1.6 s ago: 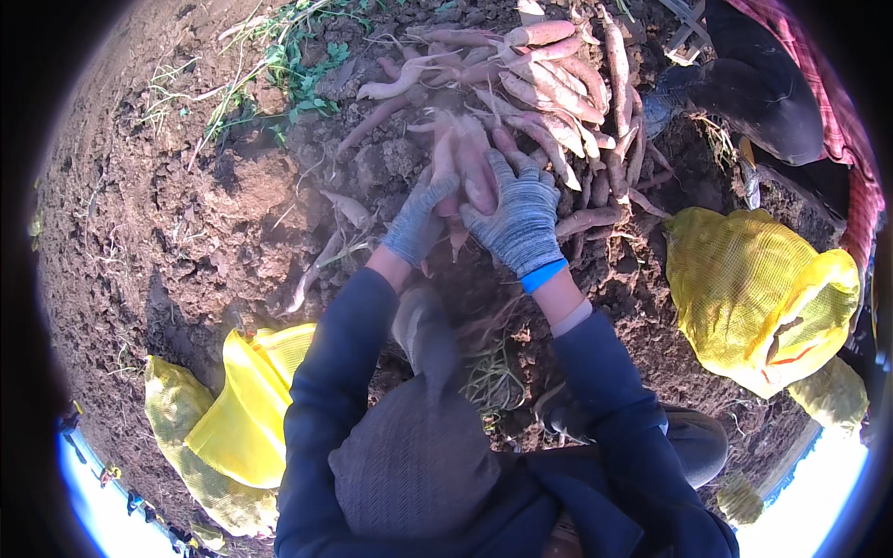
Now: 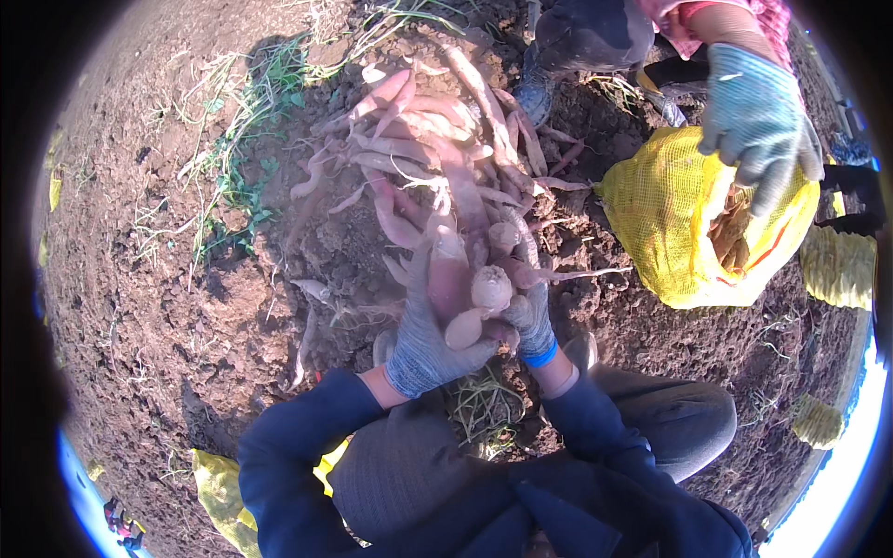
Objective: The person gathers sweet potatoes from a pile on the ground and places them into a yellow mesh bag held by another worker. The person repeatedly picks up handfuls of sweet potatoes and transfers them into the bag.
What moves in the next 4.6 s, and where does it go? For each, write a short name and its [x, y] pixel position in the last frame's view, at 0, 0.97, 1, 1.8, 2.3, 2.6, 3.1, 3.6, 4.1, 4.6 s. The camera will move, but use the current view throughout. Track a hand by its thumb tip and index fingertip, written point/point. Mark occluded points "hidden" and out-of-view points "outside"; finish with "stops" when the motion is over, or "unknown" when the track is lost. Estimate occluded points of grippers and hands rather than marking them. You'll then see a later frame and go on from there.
bunch of sweet potatoes: [472, 279] [722, 197] [723, 196] [732, 222] hidden hidden hidden hidden hidden hidden
bunch of sweet potatoes: hidden hidden hidden hidden hidden [313, 338] [291, 323] [411, 342] [418, 338] [461, 311]
left hand: [508, 337]/[438, 238] [678, 235]/[696, 206] [656, 241]/[677, 213] [432, 315]/[434, 301] [315, 282]/[300, 291] [302, 347]/[296, 333] [310, 349]/[306, 345] [420, 329]/[425, 316] [411, 318]/[442, 320] [461, 332]/[445, 319]
right hand: [482, 303]/[487, 233] [713, 241]/[743, 232] [700, 249]/[734, 237] [779, 231]/[808, 234] [465, 271]/[462, 252] [442, 286]/[433, 268] [427, 301]/[420, 287] [396, 263]/[403, 263] [468, 272]/[456, 268] [508, 239]/[487, 257]

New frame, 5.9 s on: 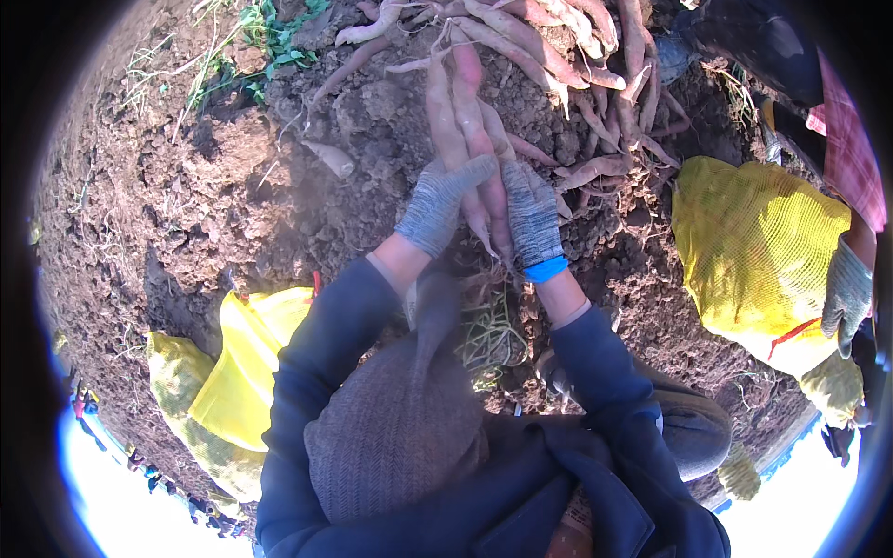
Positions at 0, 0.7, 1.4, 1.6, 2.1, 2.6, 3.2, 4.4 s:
bunch of sweet potatoes: [467, 146] [317, 191] [314, 168] [314, 166] [440, 230] [456, 221] [495, 194] hidden
bright pink sweet potato: [467, 70] [470, 67] [561, 150] [518, 178] [510, 169] [510, 169] [512, 175] [862, 387]
left hand: [482, 154]/[487, 148] [307, 166]/[316, 167] [325, 142]/[321, 147] [327, 129]/[321, 130] [448, 213]/[444, 202] [469, 218]/[465, 218] [489, 220]/[498, 207] unknown
right hand: [501, 189]/[494, 169] [452, 91]/[483, 56] [539, 188]/[576, 137] [513, 216]/[538, 166] [566, 169]/[626, 168] [544, 242]/[579, 202] [523, 208]/[546, 158] [829, 439]/[862, 388]

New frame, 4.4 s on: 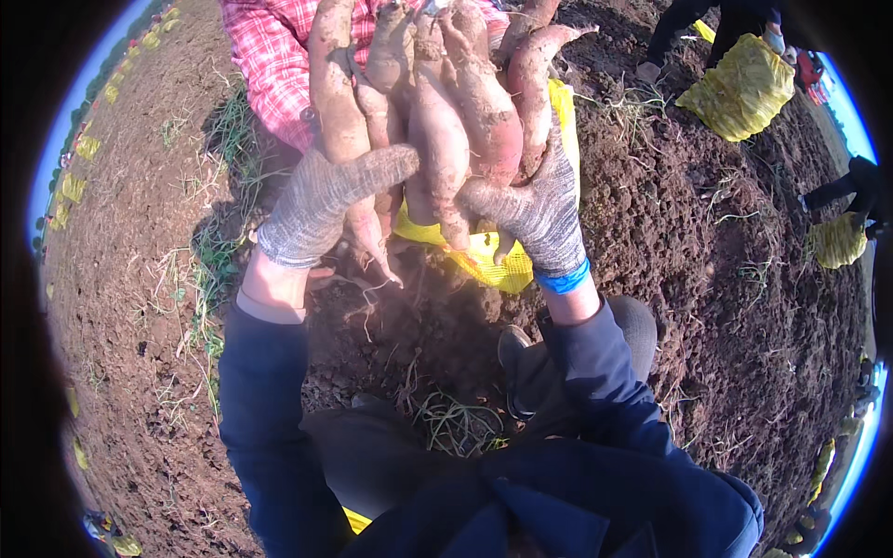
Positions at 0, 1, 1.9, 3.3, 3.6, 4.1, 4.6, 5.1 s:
bunch of sweet potatoes: [426, 112] [491, 152] hidden hidden hidden hidden hidden hidden
bunch of sweet potatoes: hidden hidden hidden [264, 319] [270, 334] [291, 309] [289, 298] [317, 323]
left hand: [386, 166]/[391, 145] [477, 185]/[472, 141] [249, 300]/[239, 293] [273, 320]/[262, 309] [252, 319]/[265, 318] [284, 293]/[295, 283] [287, 297]/[308, 289] [323, 340]/[334, 338]
right hand: [458, 198]/[505, 100] [512, 147]/[545, 129] [312, 229]/[308, 202] [273, 267]/[255, 244] [301, 240]/[272, 223] [302, 268]/[274, 257] [305, 298]/[284, 274] [342, 345]/[327, 313]

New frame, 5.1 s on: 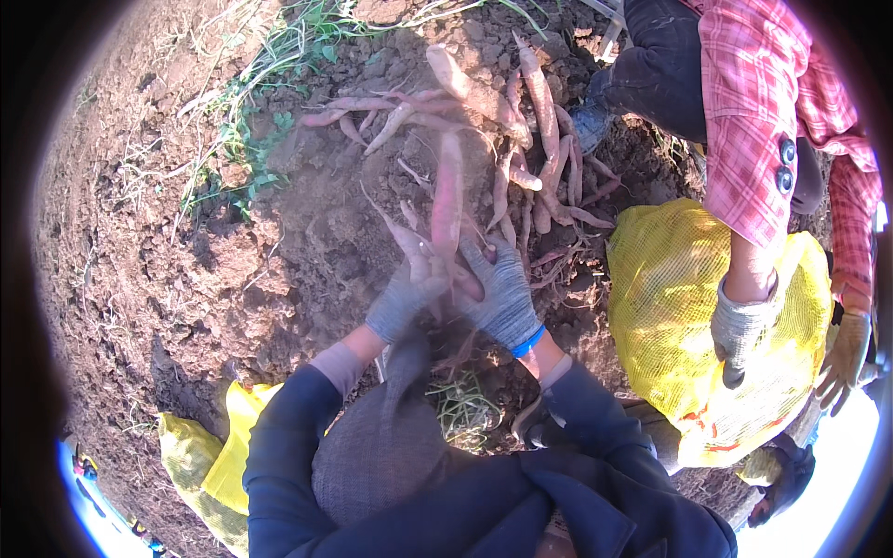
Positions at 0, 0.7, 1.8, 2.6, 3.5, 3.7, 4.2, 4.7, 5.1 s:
bunch of sweet potatoes: [440, 244] [767, 428] [762, 373] hidden hidden hidden hidden hidden hidden
small bunch of sweet potatoes: hidden hidden [371, 129] [351, 117] [401, 188] [407, 198] [381, 125] [391, 118] [399, 116]
handful of slender sweet potatoes: hidden hidden hidden hidden [451, 231] [458, 240] [512, 207] [434, 115] [489, 242]
left hand: [441, 281]/[443, 275] [716, 481]/[753, 431] [324, 1]/[325, 4] [358, 127]/[360, 92] [429, 206]/[440, 186] [402, 180]/[415, 186] [396, 116]/[364, 103] [398, 140]/[374, 118] [402, 132]/[384, 115]
right hand: [453, 296]/[462, 243] [681, 481]/[758, 448] [803, 423]/[814, 394] [514, 327]/[507, 307] [442, 253]/[483, 167] [447, 266]/[489, 193] [491, 221]/[519, 185] [433, 129]/[434, 95] [475, 258]/[490, 218]

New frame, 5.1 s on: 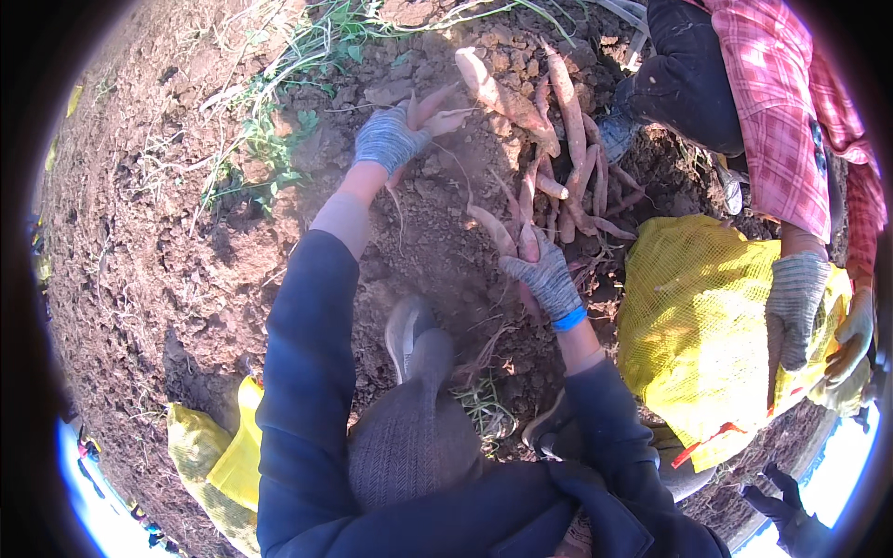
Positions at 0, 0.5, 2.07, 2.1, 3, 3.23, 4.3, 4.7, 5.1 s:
small bunch of sweet potatoes: [426, 119] [371, 99] hidden hidden hidden hidden hidden hidden hidden
handful of slender sweet potatoes: [513, 248] [628, 435] hidden hidden hidden hidden hidden hidden hidden
large thick sweet potato: [507, 100] [507, 100] [507, 101] [502, 101] [518, 228] [513, 229] [487, 232] [479, 231] [475, 223]
left hand: [429, 134]/[411, 116] [406, 117]/[363, 90] [477, 104]/[500, 76] [473, 102]/[497, 75] [513, 291]/[478, 238] [510, 292]/[484, 251] [450, 233]/[494, 265] [439, 221]/[474, 230] [452, 231]/[486, 251]
right hand: [499, 264]/[515, 224] [592, 490]/[627, 430] [539, 160]/[558, 132] [530, 145]/[549, 117] [530, 174]/[533, 168] [535, 179]/[538, 169] [526, 178]/[521, 175] [466, 209]/[515, 176] [492, 192]/[511, 168]

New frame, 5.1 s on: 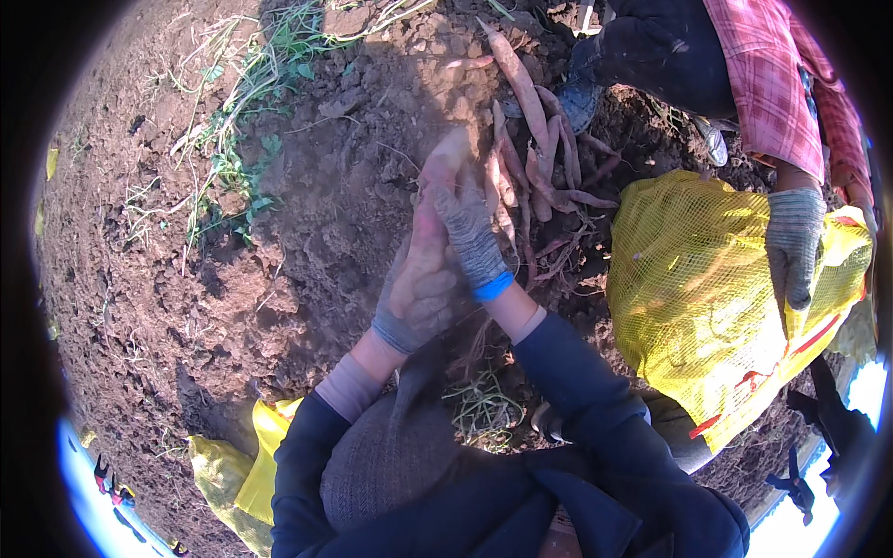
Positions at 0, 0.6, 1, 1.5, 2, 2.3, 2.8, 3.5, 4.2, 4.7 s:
large thick sweet potato: [433, 220] [400, 205] [438, 198] [488, 172] [487, 168] [482, 172] [476, 193] hidden [779, 279] [785, 338]
long tapered sweet potato: [519, 84] [513, 70] [575, 128] [529, 145] [525, 136] [522, 133] [509, 150] hidden [758, 269] [800, 357]
left hand: [412, 232]/[447, 247] [393, 220]/[420, 211] [452, 217]/[451, 196] [496, 173]/[497, 168] [492, 164]/[502, 169] [494, 171]/[495, 176] [500, 221]/[477, 188] unknown
right hand: [445, 185]/[466, 157] [510, 94]/[548, 71] [558, 155]/[583, 147] [517, 207]/[550, 153] [520, 179]/[546, 146] [518, 164]/[530, 148] [503, 208]/[510, 195] unknown

